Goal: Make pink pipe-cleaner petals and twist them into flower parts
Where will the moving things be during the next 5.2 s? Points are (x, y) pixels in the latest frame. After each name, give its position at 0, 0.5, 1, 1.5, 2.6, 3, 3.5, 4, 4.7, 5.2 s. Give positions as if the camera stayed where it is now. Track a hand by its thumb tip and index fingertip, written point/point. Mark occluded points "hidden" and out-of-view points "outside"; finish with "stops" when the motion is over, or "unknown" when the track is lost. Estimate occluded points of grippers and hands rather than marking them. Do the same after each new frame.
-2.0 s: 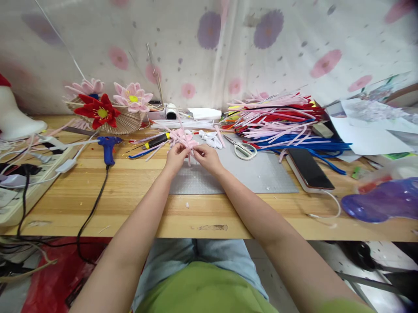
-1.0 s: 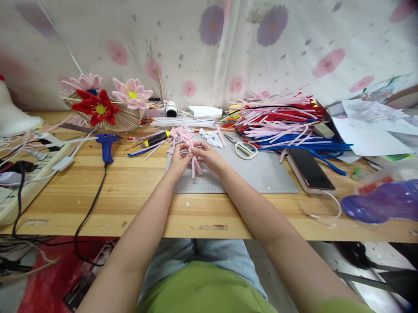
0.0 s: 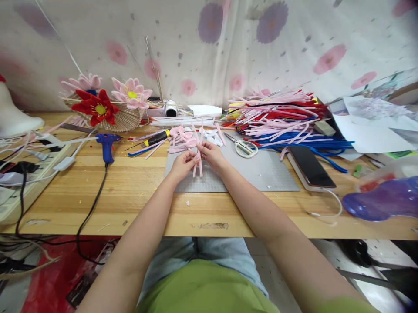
left hand: (201, 159)/(197, 158) (194, 153)/(192, 158) (193, 153)/(192, 155) (193, 153)/(191, 154) (202, 160)/(199, 160) (198, 157)/(198, 155) (199, 157)/(200, 157) (191, 150)/(190, 151) stops
right hand: (196, 146)/(199, 149) (196, 146)/(197, 150) (190, 155)/(195, 149) (195, 155)/(197, 150) (193, 147)/(196, 152) (197, 142)/(201, 148) (195, 143)/(199, 149) (188, 156)/(193, 154) (197, 139)/(196, 146) (189, 154)/(196, 155)

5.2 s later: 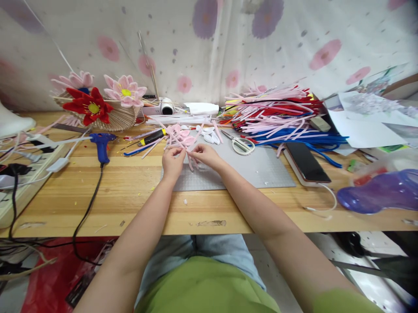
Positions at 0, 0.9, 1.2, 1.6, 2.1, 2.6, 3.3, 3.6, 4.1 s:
pink pipe-cleaner bundle: (187, 152) (186, 154) (186, 151) (190, 152) (183, 151) (195, 151) (197, 150) (196, 154) (184, 150)
left hand: (185, 149)/(185, 151) (184, 147)/(184, 148) (187, 147)/(188, 150) (193, 149)/(194, 153) (183, 144)/(185, 146) unknown
right hand: (186, 152)/(193, 153) (185, 156)/(191, 160) (187, 153)/(189, 161) (187, 154)/(190, 162) (184, 164)/(188, 167) (190, 149)/(190, 151) (195, 142)/(197, 143) (193, 141)/(192, 142) (180, 150)/(183, 156)

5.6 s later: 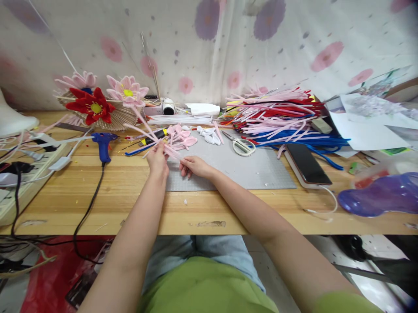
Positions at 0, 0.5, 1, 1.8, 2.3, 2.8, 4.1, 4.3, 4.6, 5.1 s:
pink pipe-cleaner bundle: (161, 144) (157, 144) (166, 147) (184, 157) (179, 154) (178, 153) (187, 159) (180, 155) (179, 154) (187, 153)
pink pipe-cleaner strands: (181, 148) (176, 146) (180, 142) (189, 155) (189, 153) (189, 149) (203, 149) (194, 152) (189, 154) (212, 133)
left hand: (163, 139)/(163, 146) (162, 140)/(160, 146) (169, 143)/(168, 148) (187, 150)/(185, 153) (180, 148)/(183, 148) (178, 147)/(178, 148) (193, 155)/(189, 156) (184, 149)/(182, 152) (183, 149)/(180, 151) (192, 153)/(188, 157)
right hand: (178, 160)/(180, 168) (180, 149)/(179, 149) (181, 148)/(181, 146) (187, 156)/(190, 155) (189, 152)/(189, 154) (191, 150)/(189, 149) (199, 148)/(199, 147) (194, 158)/(190, 152) (194, 153)/(193, 152) (215, 130)/(215, 132)

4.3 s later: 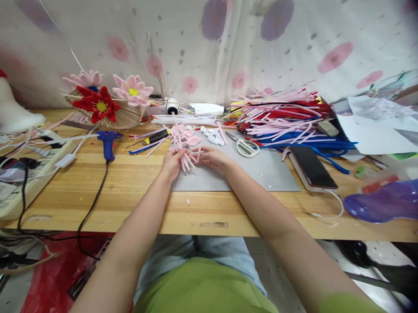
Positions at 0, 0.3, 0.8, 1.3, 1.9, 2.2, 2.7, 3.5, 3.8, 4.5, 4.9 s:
pink pipe-cleaner bundle: (184, 155) (183, 154) (191, 153) (193, 153) (195, 154) (196, 153) (204, 151) (185, 150) (184, 151) (187, 150) (188, 151)
pink pipe-cleaner strands: (198, 152) (193, 154) (217, 133) (210, 137) (203, 150) (203, 152) hidden hidden hidden hidden hidden
left hand: (188, 148)/(186, 151) (187, 148)/(184, 151) (196, 153)/(191, 157) (194, 155)/(192, 158) (199, 153)/(193, 151) (198, 153)/(195, 153) (199, 155)/(195, 156) (186, 146)/(185, 149) (182, 144)/(182, 148) (186, 148)/(185, 148) (186, 148)/(184, 148)
right hand: (197, 158)/(194, 152) (197, 152)/(197, 152) (219, 130)/(219, 133) (208, 138)/(209, 140) (198, 149)/(200, 152) (195, 144)/(199, 149) (203, 137)/(206, 144) (191, 151)/(195, 156) stops

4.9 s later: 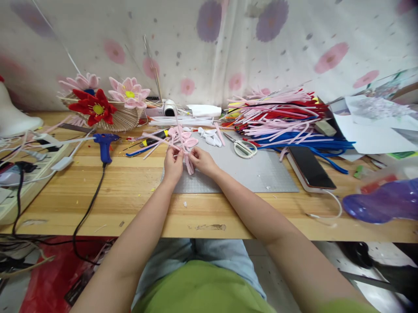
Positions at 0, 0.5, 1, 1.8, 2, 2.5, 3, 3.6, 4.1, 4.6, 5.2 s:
pink pipe-cleaner bundle: (185, 153) (185, 153) (188, 154) (194, 155) (195, 155) (190, 154) (186, 155) (185, 154) (189, 156) (195, 153) (202, 148)
left hand: (183, 150)/(181, 150) (183, 149)/(180, 148) (189, 153)/(183, 150) (196, 157)/(194, 156) (197, 158)/(195, 157) (192, 154)/(188, 155) (188, 151)/(182, 157) (188, 150)/(184, 155) (193, 154)/(192, 157) (199, 155)/(198, 159) (201, 155)/(198, 163)
right hand: (188, 155)/(191, 158) (187, 153)/(187, 157) (189, 156)/(189, 155) (191, 146)/(194, 149) (191, 147)/(195, 150) (189, 154)/(193, 151) (185, 156)/(190, 154) (185, 154)/(188, 159) (190, 156)/(188, 153) (194, 147)/(191, 149) (202, 139)/(204, 141)

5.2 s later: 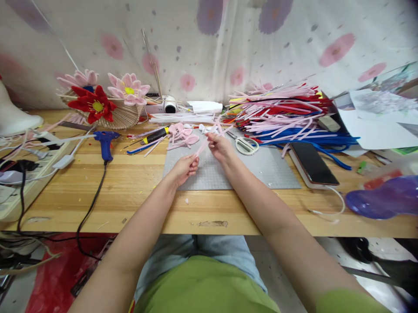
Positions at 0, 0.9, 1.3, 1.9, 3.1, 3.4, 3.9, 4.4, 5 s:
pink pipe-cleaner bundle: (203, 145) (195, 152) (197, 153) (197, 153) (184, 149) (183, 149) (184, 151) stops
left hand: (202, 153)/(199, 161) (198, 151)/(200, 154) (197, 152)/(200, 156) (198, 152)/(202, 154) (184, 145)/(186, 147) (185, 144)/(186, 147) (186, 144)/(186, 147) stops
right hand: (203, 136)/(205, 138) (193, 146)/(193, 148) (195, 144)/(195, 145) (194, 146)/(195, 148) (184, 145)/(187, 149) (182, 150)/(187, 156) (184, 153)/(189, 157) stops

